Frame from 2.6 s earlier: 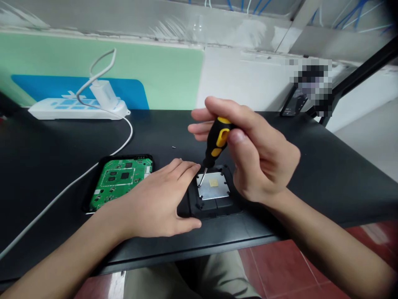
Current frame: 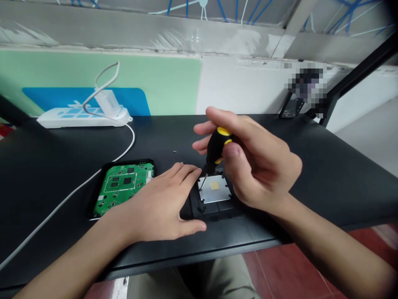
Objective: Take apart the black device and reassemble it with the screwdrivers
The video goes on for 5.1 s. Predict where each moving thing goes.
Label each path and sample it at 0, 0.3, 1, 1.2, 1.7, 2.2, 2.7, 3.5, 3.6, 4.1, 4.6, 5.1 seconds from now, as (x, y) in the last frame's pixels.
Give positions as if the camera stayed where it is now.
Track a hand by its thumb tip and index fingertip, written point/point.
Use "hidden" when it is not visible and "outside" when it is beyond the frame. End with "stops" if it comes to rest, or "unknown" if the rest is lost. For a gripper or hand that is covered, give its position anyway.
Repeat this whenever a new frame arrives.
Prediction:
black and yellow screwdriver: (213, 154) (214, 157) (209, 155) (209, 157) (212, 152) (213, 147) (235, 146) (264, 155) (264, 153) (265, 153) (265, 153) (270, 154)
green circuit board: (124, 186) (124, 186) (124, 186) (124, 186) (124, 186) (124, 186) (124, 186) (124, 186) (124, 186) (122, 195) (168, 221) (194, 220)
black plastic case shell: (122, 189) (122, 189) (122, 189) (122, 189) (122, 189) (122, 189) (122, 189) (122, 189) (122, 189) (121, 197) (167, 223) (192, 222)
left hand: (204, 223)/(204, 172) (203, 224)/(203, 172) (204, 223)/(207, 172) (203, 222)/(208, 170) (203, 223)/(205, 175) (202, 223)/(204, 174) (204, 221)/(205, 173) (200, 218)/(204, 169) (194, 212)/(196, 162) (120, 209)/(117, 158) (158, 222)/(153, 169) (174, 226)/(171, 165)
right hand: (225, 149)/(203, 121) (218, 154)/(206, 131) (219, 153)/(199, 119) (211, 157)/(193, 125) (202, 155)/(192, 131) (204, 154)/(199, 129) (235, 122)/(246, 84) (251, 150)/(252, 145) (251, 149)/(252, 145) (252, 148)/(251, 146) (254, 148)/(253, 145) (257, 143)/(256, 144)

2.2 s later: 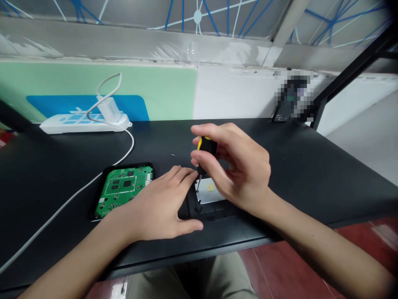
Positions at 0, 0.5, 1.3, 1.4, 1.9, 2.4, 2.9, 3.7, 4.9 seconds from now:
black and yellow screwdriver: hidden (227, 151) (261, 159) (261, 157) (262, 157) (262, 157) (267, 158) (288, 182) (288, 182)
green circuit board: (124, 189) (124, 189) (124, 189) (124, 189) (126, 190) (165, 204) (183, 202) stops
black plastic case shell: (122, 191) (122, 191) (122, 191) (122, 191) (125, 191) (164, 205) (182, 203) stops
left hand: (200, 224)/(201, 176) (201, 221)/(202, 176) (197, 219)/(201, 171) (191, 213)/(193, 165) (120, 212)/(118, 162) (157, 224)/(152, 172) (172, 227)/(169, 168) (173, 224)/(171, 171) (172, 225)/(171, 172)
right hand: (199, 157)/(193, 135) (226, 128)/(234, 95) (246, 153)/(246, 148) (246, 152)/(247, 148) (247, 151)/(246, 149) (249, 151)/(248, 148) (251, 146)/(251, 147) (211, 220)/(205, 194) (214, 222)/(202, 194)

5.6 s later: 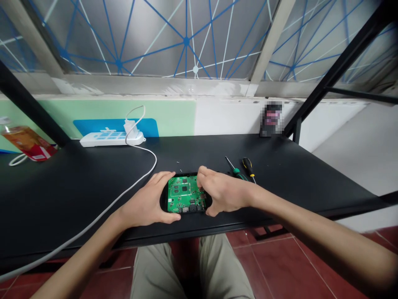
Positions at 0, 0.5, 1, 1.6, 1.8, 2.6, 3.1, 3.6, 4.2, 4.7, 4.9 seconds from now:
black and yellow screwdriver: (249, 169) (249, 169) (249, 169) (249, 169) (249, 169) (236, 152) (234, 157) (236, 166) stops
green and black screwdriver: (236, 171) (236, 171) (236, 171) (236, 171) (236, 171) (236, 171) (236, 171) (240, 174) (237, 145) (193, 147) (189, 147)
left hand: (178, 214)/(176, 174) (177, 214)/(176, 174) (177, 213)/(177, 174) (177, 214)/(179, 182) (175, 216)/(179, 184) (172, 226)/(177, 183) (172, 223)/(177, 183) (174, 217)/(177, 179) (176, 216)/(179, 179) (180, 221)/(180, 179) (180, 221)/(179, 179)
right hand: (212, 213)/(202, 191) (211, 213)/(202, 192) (208, 213)/(201, 198) (241, 160)/(246, 161) (240, 162)/(243, 160) (238, 159)/(242, 159) (228, 159)/(235, 158) (242, 185)/(250, 182) (247, 149)/(249, 143) (204, 150)/(199, 130) (200, 151)/(194, 132)

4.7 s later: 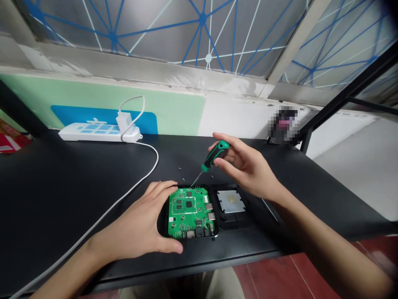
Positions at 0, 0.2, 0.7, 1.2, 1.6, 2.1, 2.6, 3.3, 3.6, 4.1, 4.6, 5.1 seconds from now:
green and black screwdriver: (210, 162) (206, 162) (198, 160) (200, 154) (199, 158) (245, 163) (239, 169) stops
green circuit board: (191, 213) (191, 213) (190, 212) (191, 212) (190, 210) (189, 208) (189, 208) (189, 206) (190, 197) (202, 173) (199, 176) (200, 175)
left hand: (181, 248)/(181, 190) (181, 248)/(181, 191) (176, 241)/(183, 191) (174, 240)/(180, 187) (173, 239)/(178, 185) (175, 236)/(177, 184) (176, 237)/(177, 183) (177, 236)/(178, 181) (178, 223)/(181, 170) (192, 193)/(195, 149) (187, 195)/(193, 152) (189, 196)/(192, 149)
right hand: (218, 162)/(213, 136) (212, 164)/(207, 138) (202, 158)/(195, 140) (201, 142)/(199, 126) (199, 143)/(198, 138) (237, 155)/(237, 152) (231, 169)/(232, 160) (213, 220)/(200, 181) (215, 210)/(201, 172) (212, 207)/(217, 142) (209, 199)/(211, 151) (208, 196)/(211, 152)

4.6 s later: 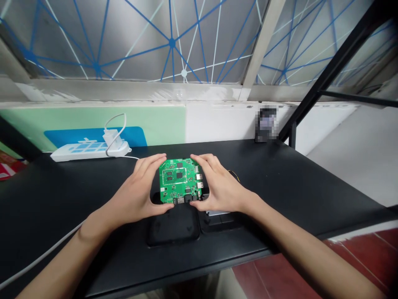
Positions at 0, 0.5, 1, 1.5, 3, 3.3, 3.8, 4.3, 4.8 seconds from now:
left hand: (172, 201)/(171, 158) (173, 203)/(170, 156) (181, 204)/(185, 163) (178, 207)/(174, 155) (173, 199)/(172, 159) (172, 198)/(171, 159) (173, 198)/(172, 161) (183, 201)/(185, 163) (179, 203)/(165, 151)
right hand: (194, 203)/(190, 156) (193, 201)/(190, 157) (185, 208)/(185, 163) (190, 230)/(187, 155) (195, 205)/(192, 151) (196, 206)/(193, 151) (194, 205)/(193, 152) (189, 210)/(185, 160) (193, 213)/(190, 154)

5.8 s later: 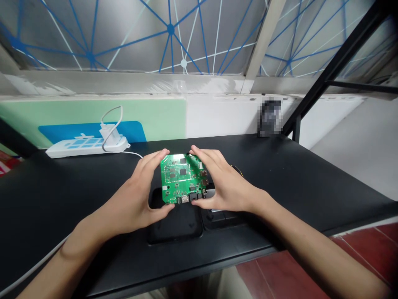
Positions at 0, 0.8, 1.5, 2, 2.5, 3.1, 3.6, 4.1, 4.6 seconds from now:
green circuit board: (183, 179) (177, 179) (176, 188) (172, 199) (172, 203) (172, 203) (172, 203) (172, 206) (174, 208)
black plastic case shell: (175, 218) (175, 218) (174, 219) (168, 212) (168, 210) stops
left hand: (171, 200)/(169, 150) (165, 202)/(164, 152) (156, 256)/(154, 174) (160, 237)/(153, 171) (160, 237)/(161, 177) (160, 239)/(160, 182) (161, 238)/(160, 182) (159, 236)/(162, 185) (159, 239)/(161, 192)
right hand: (195, 202)/(190, 145) (205, 189)/(193, 150) (202, 197)/(196, 148) (197, 205)/(187, 163) (196, 212)/(186, 168) (196, 214)/(185, 172) (195, 214)/(185, 169) (196, 216)/(183, 180) (196, 219)/(184, 180)

